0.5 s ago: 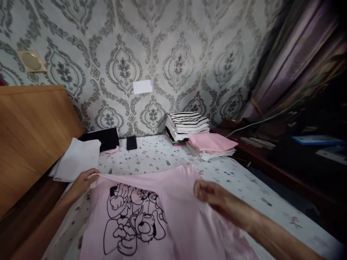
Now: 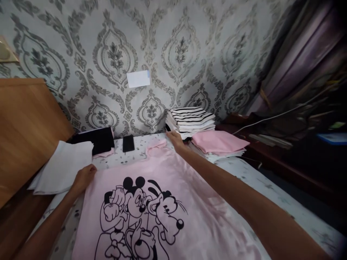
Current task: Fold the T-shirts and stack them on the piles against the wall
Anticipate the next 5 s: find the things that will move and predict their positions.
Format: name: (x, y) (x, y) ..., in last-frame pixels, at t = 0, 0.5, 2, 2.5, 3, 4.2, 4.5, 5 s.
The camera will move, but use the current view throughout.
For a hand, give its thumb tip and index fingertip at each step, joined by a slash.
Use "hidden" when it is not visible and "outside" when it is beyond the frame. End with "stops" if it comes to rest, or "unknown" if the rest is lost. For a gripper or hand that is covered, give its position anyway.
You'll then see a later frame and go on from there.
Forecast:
pink T-shirt with cartoon print: (155, 217) (156, 235) (153, 249) (152, 251) (146, 220) (144, 205) (144, 205) (150, 207)
left hand: (96, 170)/(96, 173) (94, 189)/(87, 188) outside outside/(64, 248) (98, 176)/(102, 172) (97, 164)/(101, 160) (130, 155)/(132, 153) (169, 149)/(170, 148)

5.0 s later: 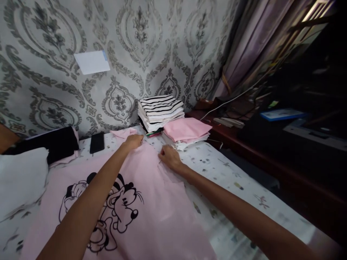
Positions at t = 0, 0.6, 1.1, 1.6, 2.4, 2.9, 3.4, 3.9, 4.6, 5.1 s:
pink T-shirt with cartoon print: (120, 208) (123, 202) (125, 204) (121, 201) (115, 220) (113, 218) (109, 228) (110, 218) (104, 218) (105, 228)
left hand: (140, 142)/(142, 142) (143, 139)/(145, 136) (124, 155)/(125, 148) (83, 176)/(82, 169) (37, 236)/(43, 216) (38, 240)/(45, 211) (50, 246)/(58, 213) outside/(79, 229) outside/(81, 227) outside/(78, 236)
right hand: (161, 154)/(161, 155) (168, 151)/(166, 150) (139, 149)/(136, 144) (139, 148)/(137, 142) (177, 182)/(178, 176) (183, 181)/(182, 183) (199, 222)/(204, 228) (203, 221)/(199, 223) outside outside

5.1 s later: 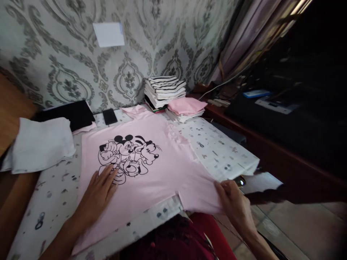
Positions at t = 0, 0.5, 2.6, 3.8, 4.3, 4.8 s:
pink T-shirt with cartoon print: (138, 162) (144, 161) (149, 167) (146, 170) (151, 167) (159, 162)
left hand: (115, 185)/(119, 169) (129, 168)/(130, 154) (85, 163)/(92, 162) (91, 145)/(88, 146) (177, 151)/(174, 147) (184, 156)/(180, 151)
right hand: (216, 184)/(221, 190) (156, 156)/(150, 148) (190, 141)/(179, 138) (161, 128)/(159, 123) (169, 124)/(165, 125) (169, 125)/(166, 126)

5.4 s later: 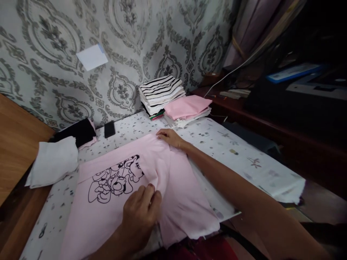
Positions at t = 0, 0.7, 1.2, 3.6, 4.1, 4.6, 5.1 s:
pink T-shirt with cartoon print: (133, 189) (140, 185) (141, 184) (131, 189) (117, 176) (122, 173) (128, 170)
left hand: (152, 198)/(159, 194) (131, 153)/(128, 154) unknown
right hand: (159, 136)/(156, 136) (157, 134)/(161, 141) (158, 145)/(161, 144) outside (159, 134)/(158, 136) (174, 144)/(177, 150) (182, 147)/(177, 149)

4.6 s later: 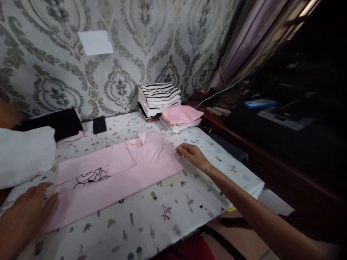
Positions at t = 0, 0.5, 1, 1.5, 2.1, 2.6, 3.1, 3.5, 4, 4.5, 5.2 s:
pink T-shirt with cartoon print: (119, 173) (125, 170) (130, 165) (130, 164) (126, 166) (128, 167) (124, 168) (123, 169) (123, 171) (122, 168) (123, 167)
left hand: (65, 185)/(66, 176) (147, 134)/(142, 131) (139, 126)/(137, 126) (142, 122)/(142, 122) (143, 121)/(144, 121) (135, 155)/(132, 160) (129, 156)/(123, 160) (127, 165)/(126, 159) (139, 176)/(142, 176) (140, 182)/(142, 186) (130, 150)/(123, 151)
right hand: (177, 147)/(177, 153) (185, 151)/(177, 153) (181, 159)/(178, 151) (180, 160)/(175, 159) (148, 143)/(148, 144) (150, 142)/(153, 143) (155, 143)/(153, 142) (156, 149)/(155, 145) (163, 148)/(161, 144) (161, 144)/(157, 143) (160, 143)/(156, 142)

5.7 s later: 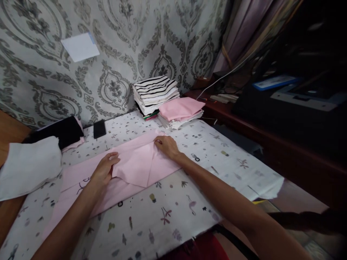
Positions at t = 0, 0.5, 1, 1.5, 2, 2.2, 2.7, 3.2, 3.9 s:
pink T-shirt with cartoon print: (119, 170) (119, 172) (119, 172) (118, 173) (119, 173) (119, 171) (117, 173) (119, 175) (116, 177)
left hand: (122, 159)/(118, 154) (120, 173)/(116, 161) (117, 168)/(119, 161) (139, 171)/(137, 156) (118, 165)/(115, 167) (116, 165)/(113, 169) (114, 163)/(113, 166) (140, 171)/(135, 155) (135, 175)/(131, 157)
right hand: (158, 142)/(153, 142) (159, 144)/(154, 141) (160, 142)/(154, 139) (143, 161)/(140, 150) (144, 160)/(140, 151) (144, 159)/(140, 150) (143, 160)/(140, 150) (140, 170)/(137, 154) (161, 150)/(160, 140)

